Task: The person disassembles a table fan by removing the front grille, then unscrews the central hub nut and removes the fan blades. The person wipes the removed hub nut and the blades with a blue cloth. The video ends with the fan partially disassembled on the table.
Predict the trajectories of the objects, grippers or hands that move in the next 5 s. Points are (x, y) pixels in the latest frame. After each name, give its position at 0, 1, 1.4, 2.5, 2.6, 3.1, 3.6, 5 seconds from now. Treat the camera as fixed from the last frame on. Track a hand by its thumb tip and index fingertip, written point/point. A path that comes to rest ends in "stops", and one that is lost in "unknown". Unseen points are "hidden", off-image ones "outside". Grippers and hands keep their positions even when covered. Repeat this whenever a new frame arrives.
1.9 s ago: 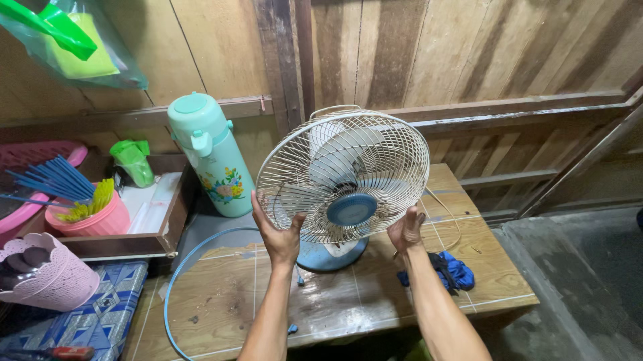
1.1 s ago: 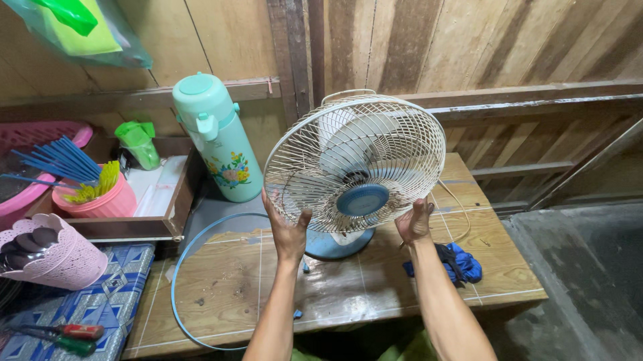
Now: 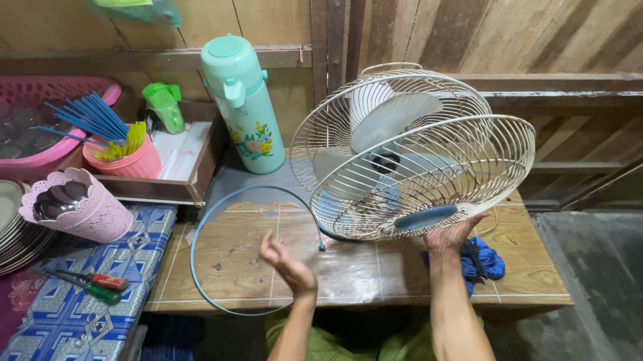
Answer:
white wire front fan grille: (424, 180) (418, 188) (412, 189) (390, 196) (390, 197) (388, 198) (388, 200) (411, 183)
blue plastic grille rim ring: (257, 250) (240, 250) (232, 239) outside outside outside outside (491, 77)
left hand: (280, 241)/(272, 230) (242, 303)/(248, 305) (251, 307)/(252, 307) outside/(273, 5) outside outside outside (320, 69)/(332, 85)
right hand: (488, 217)/(464, 180) (489, 222)/(463, 188) (488, 221)/(464, 188) (479, 223)/(455, 189) (481, 225)/(458, 188) (476, 222)/(454, 192) (474, 222)/(447, 198) (500, 214)/(474, 181)

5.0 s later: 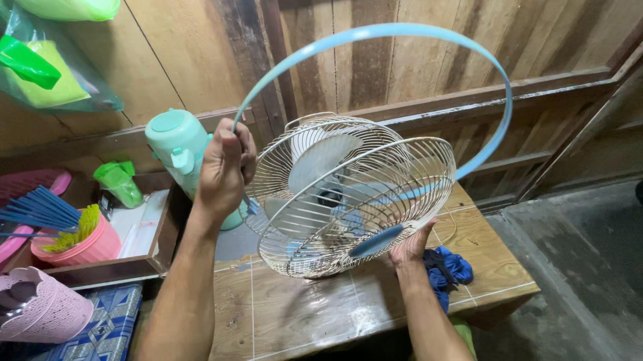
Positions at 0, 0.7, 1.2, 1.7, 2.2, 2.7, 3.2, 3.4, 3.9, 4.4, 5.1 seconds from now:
white wire front fan grille: (360, 210) (340, 193) (330, 190) (333, 187) (335, 187) (338, 188) (332, 191) stops
blue plastic grille rim ring: (372, 118) (357, 174) (327, 173) (336, 175) (336, 173) (332, 176) (329, 176) (329, 179) (329, 183) stops
left hand: (228, 139)/(247, 146) (247, 204)/(259, 214) (214, 203)/(229, 217) (242, 204)/(255, 218) (245, 205)/(258, 218) (247, 202)/(236, 208) (236, 214)/(242, 207) (234, 216)/(248, 210) (235, 221)/(242, 207) (236, 218)/(249, 214) (234, 218)/(240, 199)
right hand: (437, 221)/(414, 196) (427, 199)/(400, 184) (414, 214)/(407, 208) (409, 210)/(390, 197) (401, 205)/(381, 193) stops

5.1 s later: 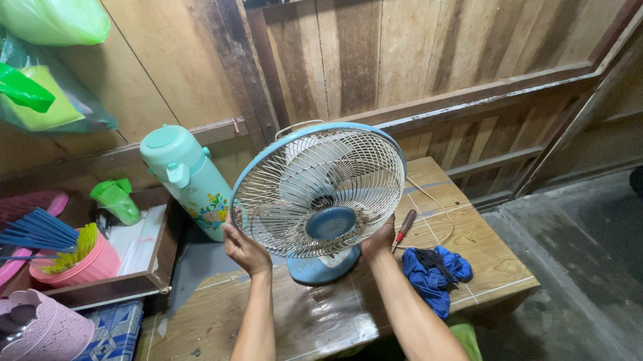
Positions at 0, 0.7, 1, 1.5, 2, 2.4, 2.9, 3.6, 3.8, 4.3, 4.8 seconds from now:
left hand: (226, 226)/(232, 208) (229, 226)/(239, 221) (231, 222)/(232, 212) (241, 233)/(233, 214) (282, 234)/(225, 206) (282, 232)/(225, 207) (281, 232)/(225, 206) (278, 234)/(224, 209) (276, 236)/(224, 210) (268, 251)/(243, 237) (281, 253)/(279, 244)
right hand: (388, 203)/(371, 192) (388, 202)/(373, 189) (389, 203)/(373, 191) (390, 203)/(373, 190) (395, 203)/(378, 190) (392, 205)/(376, 191) (385, 211)/(378, 201) (358, 233)/(347, 225) stops

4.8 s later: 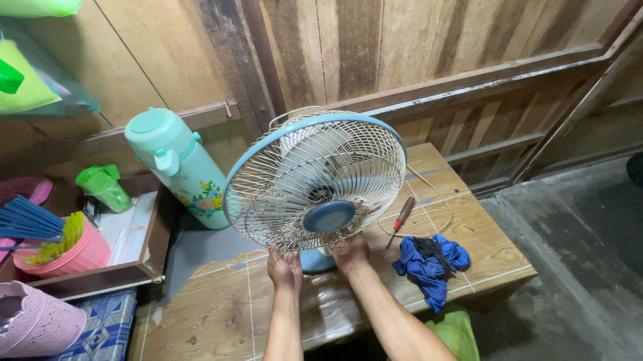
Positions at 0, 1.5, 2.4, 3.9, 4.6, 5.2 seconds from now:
left hand: (278, 243)/(277, 234) (281, 242)/(287, 235) (283, 242)/(289, 233) (283, 241)/(289, 239) stops
right hand: (355, 223)/(342, 213) (362, 219)/(341, 210) (398, 200)/(386, 170) (396, 198)/(386, 171) (423, 196)/(389, 171) (401, 227)/(394, 217)

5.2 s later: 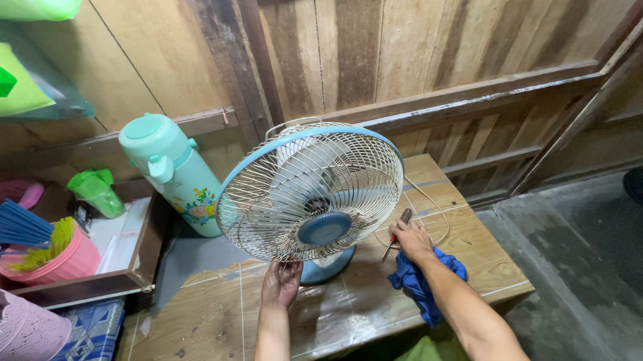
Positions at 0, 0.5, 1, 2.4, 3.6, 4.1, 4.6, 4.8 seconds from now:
screwdriver with red and brown handle: (397, 233) (397, 234) (402, 251) (332, 264) (340, 255) (343, 254) (338, 258) (339, 252)
right hand: (397, 239)/(390, 229) (397, 234)/(393, 230) (407, 256)/(400, 239) (345, 272)/(342, 262) (363, 241)/(356, 250) (362, 257)/(358, 247) (356, 262)/(354, 254) (358, 248)/(352, 244)

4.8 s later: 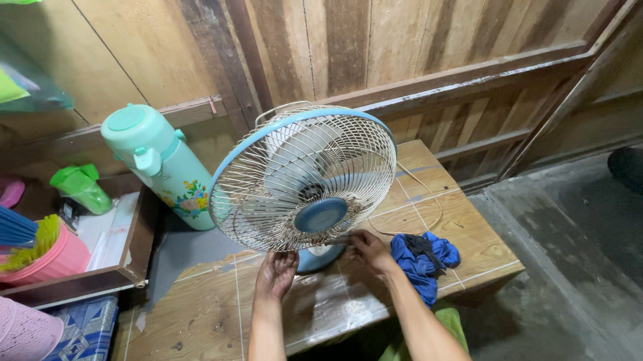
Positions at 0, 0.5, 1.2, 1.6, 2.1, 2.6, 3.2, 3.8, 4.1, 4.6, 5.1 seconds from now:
screwdriver with red and brown handle: (334, 241) (337, 241) (337, 241) (337, 239) (339, 241) (339, 240) (338, 240) (339, 240) (362, 230) (376, 220) (370, 227)
right hand: (352, 236)/(346, 232) (353, 235)/(347, 232) (351, 227)/(339, 240) (350, 228)/(342, 241) (346, 224)/(346, 241) (337, 241)/(329, 230) (336, 245)/(333, 233) (336, 243)/(330, 233) (369, 235)/(368, 229) (378, 221)/(387, 234) (368, 233)/(380, 230)

